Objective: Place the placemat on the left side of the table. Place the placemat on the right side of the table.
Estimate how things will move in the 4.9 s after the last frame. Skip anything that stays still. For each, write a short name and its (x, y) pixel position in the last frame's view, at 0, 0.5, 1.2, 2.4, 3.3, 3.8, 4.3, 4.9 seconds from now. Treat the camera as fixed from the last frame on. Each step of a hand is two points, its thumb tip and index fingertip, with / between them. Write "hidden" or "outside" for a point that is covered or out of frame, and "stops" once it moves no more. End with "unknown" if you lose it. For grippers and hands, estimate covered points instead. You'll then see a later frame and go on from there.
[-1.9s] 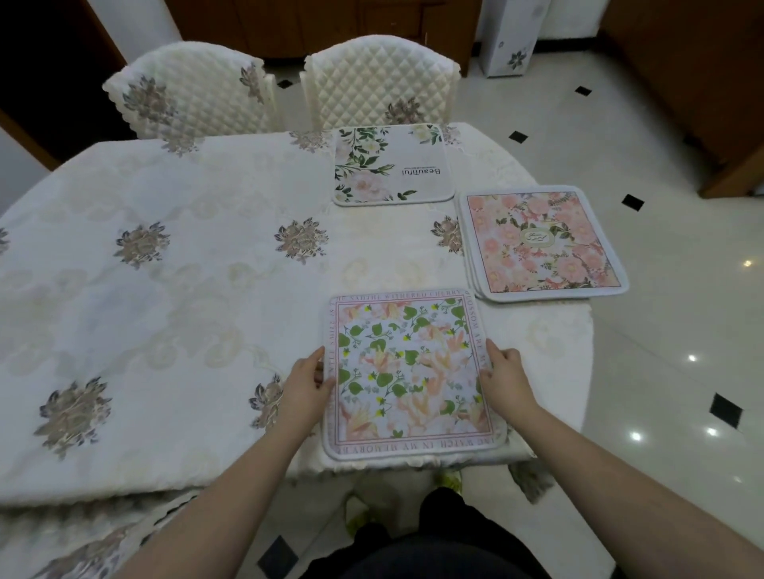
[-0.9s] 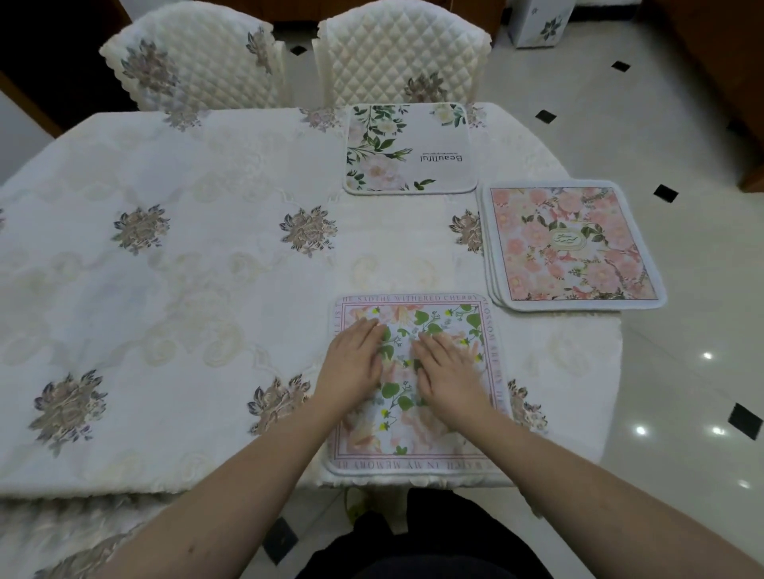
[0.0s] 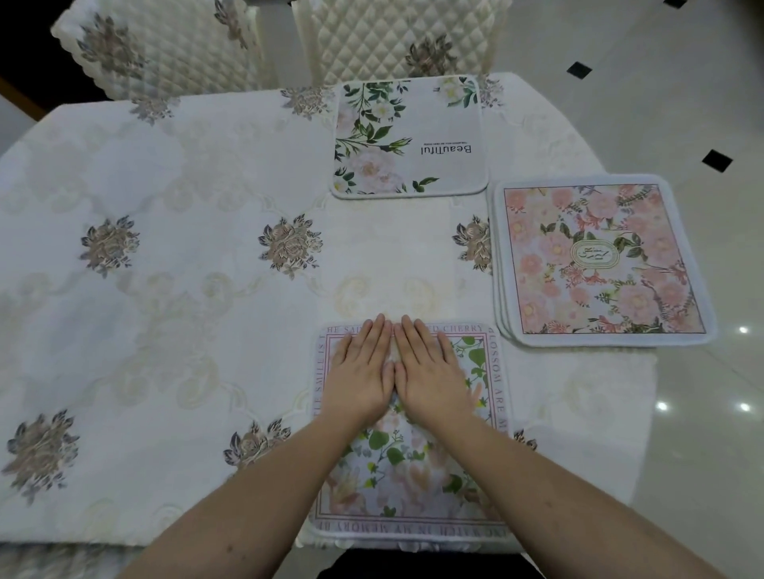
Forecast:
left hand: (388, 359)/(382, 324) (390, 359)/(388, 324) (361, 382)/(356, 342) (376, 452)/(376, 407) (367, 479)/(369, 428) (368, 496)/(371, 446) (321, 522)/(316, 454) (453, 578)/(439, 473)
right hand: (399, 361)/(403, 328) (406, 364)/(418, 326) (472, 382)/(482, 345) (410, 439)/(416, 397) (407, 480)/(422, 427) (425, 491)/(441, 447) (470, 525)/(493, 477) (565, 564)/(584, 510)

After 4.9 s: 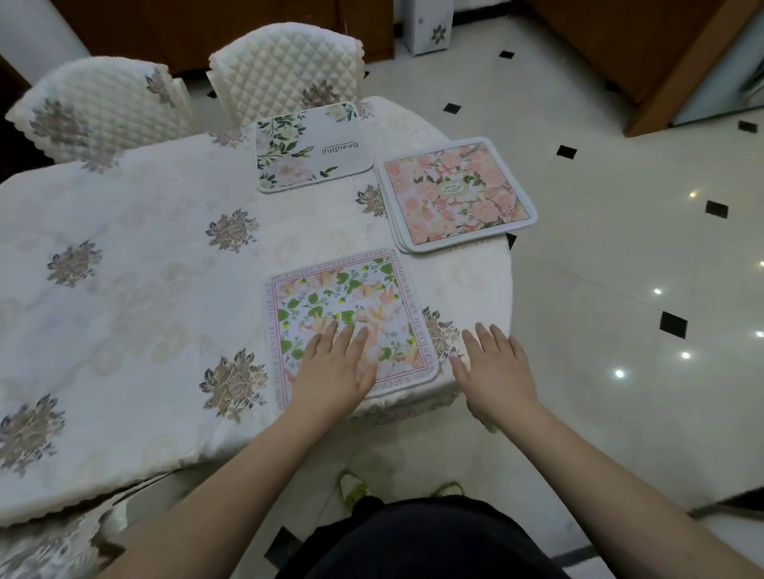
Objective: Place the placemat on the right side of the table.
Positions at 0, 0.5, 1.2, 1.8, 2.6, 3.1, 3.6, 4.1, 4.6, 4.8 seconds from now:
left hand: (374, 361)/(363, 323) (492, 335)/(483, 290) (553, 299)/(559, 262) (697, 315)/(702, 281) outside (716, 209)/(714, 181) (683, 161)/(674, 139) (648, 112)/(626, 99) (562, 110)/(535, 104) (522, 122)/(496, 121)
right hand: (455, 352)/(466, 324) (547, 346)/(556, 323) (602, 328)/(628, 304) (737, 348)/(759, 330) outside outside (730, 162)/(741, 149) (692, 106)/(686, 98) (595, 91)/(581, 85) (553, 95)/(536, 90)

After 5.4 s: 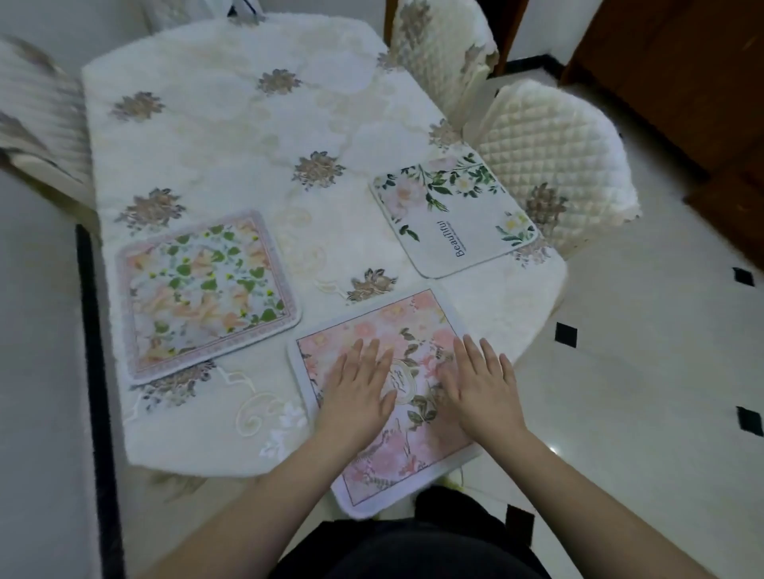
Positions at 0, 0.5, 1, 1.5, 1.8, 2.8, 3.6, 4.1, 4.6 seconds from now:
pink rose placemat with oval emblem: (398, 384) (398, 384) (398, 384) (395, 381) (398, 380) (405, 398) (387, 438) (491, 419) (475, 476)
left hand: (391, 389)/(382, 359) (367, 370)/(345, 342) (377, 358)/(320, 316) (361, 359)/(303, 317) (331, 345)/(300, 328) (320, 427)/(305, 408) (304, 477)/(277, 443) (385, 454)/(359, 419) (367, 572)/(323, 541)
right hand: (451, 367)/(459, 333) (417, 333)/(415, 300) (409, 331)/(404, 282) (416, 333)/(410, 285) (432, 301)/(445, 285) (472, 364)/(469, 342) (466, 407)/(466, 357) (574, 391)/(574, 339) (553, 411)/(542, 357)

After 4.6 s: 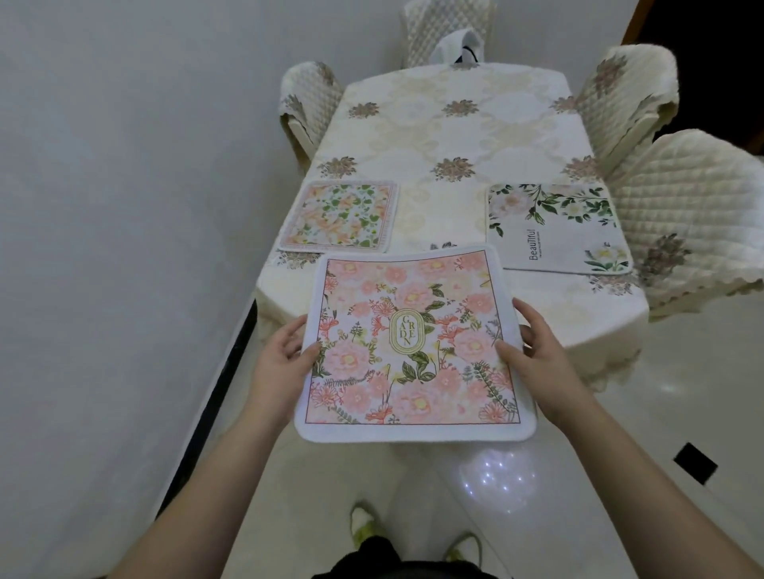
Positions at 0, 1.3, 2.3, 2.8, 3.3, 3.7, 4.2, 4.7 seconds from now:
pink rose placemat with oval emblem: (407, 332) (27, 360) (53, 204) (47, 178) (128, 138) (152, 121) (170, 94) (211, 78)
left hand: (319, 346)/(308, 317) outside outside outside (84, 150)/(81, 133) (108, 132)/(106, 117) (145, 104)/(145, 91) (187, 86)/(189, 76)
right hand: (498, 340)/(510, 299) (147, 311)/(129, 279) (146, 187)/(142, 158) (139, 174)/(143, 145) (201, 142)/(207, 119) (214, 129)/(220, 108) (223, 99)/(233, 80) (256, 87)/(267, 70)

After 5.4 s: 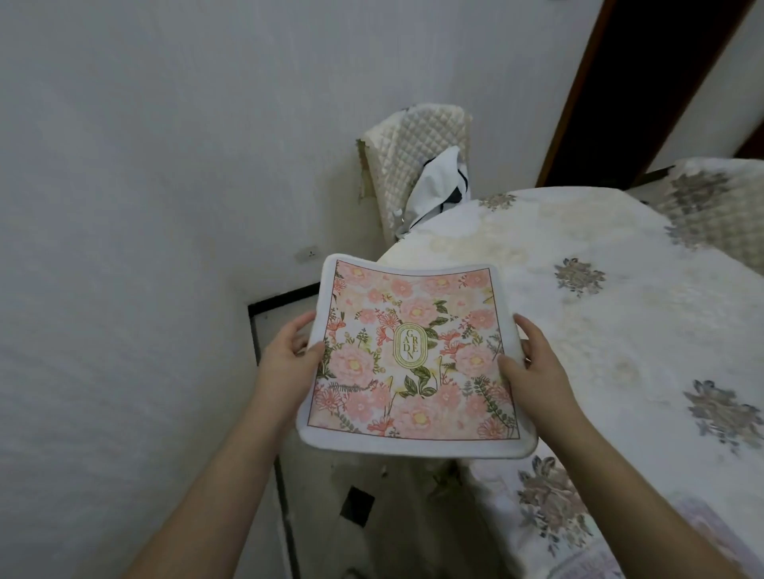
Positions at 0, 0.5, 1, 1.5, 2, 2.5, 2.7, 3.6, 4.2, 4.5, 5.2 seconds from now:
pink rose placemat with oval emblem: (411, 345) (454, 297) (555, 350) (566, 381) (514, 365) (498, 355) (502, 361) stops
left hand: (323, 339)/(317, 311) (386, 265)/(393, 245) (492, 297)/(503, 280) (509, 327)/(517, 316) (472, 315)/(481, 307) (459, 310)/(468, 302) (459, 315)/(470, 307) (531, 334)/(546, 331) (526, 342)/(547, 330) (515, 329)/(534, 312) (500, 328)/(517, 317)
right hand: (501, 354)/(513, 314) (529, 337)/(556, 310) (626, 421)/(666, 411) (633, 458)/(662, 454) (555, 438)/(581, 435) (535, 427)/(552, 420) (537, 435)/(556, 427) (542, 343)/(564, 343) (539, 348)/(571, 350) (556, 370)/(592, 376) (543, 380)/(575, 381)

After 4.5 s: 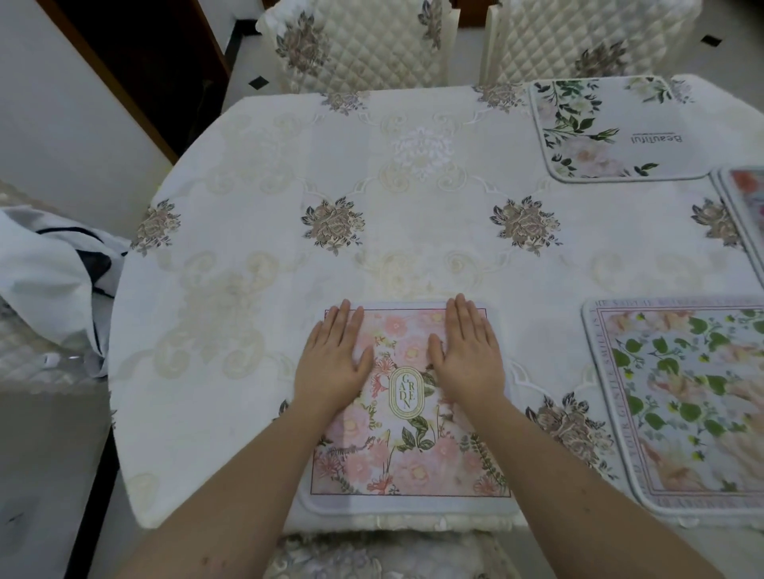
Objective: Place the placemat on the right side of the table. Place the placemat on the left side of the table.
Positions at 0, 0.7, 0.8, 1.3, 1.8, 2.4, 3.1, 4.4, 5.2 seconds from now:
left hand: (367, 345)/(356, 307) (369, 378)/(358, 338) (385, 382)/(380, 345) (396, 402)/(387, 361) (387, 413)/(382, 368) (375, 452)/(367, 402) (366, 499)/(372, 435) outside outside
right hand: (438, 336)/(456, 303) (453, 368)/(465, 332) (419, 382)/(426, 348) (411, 398)/(418, 363) (452, 404)/(459, 368) (433, 449)/(444, 397) (426, 498)/(432, 423) outside outside

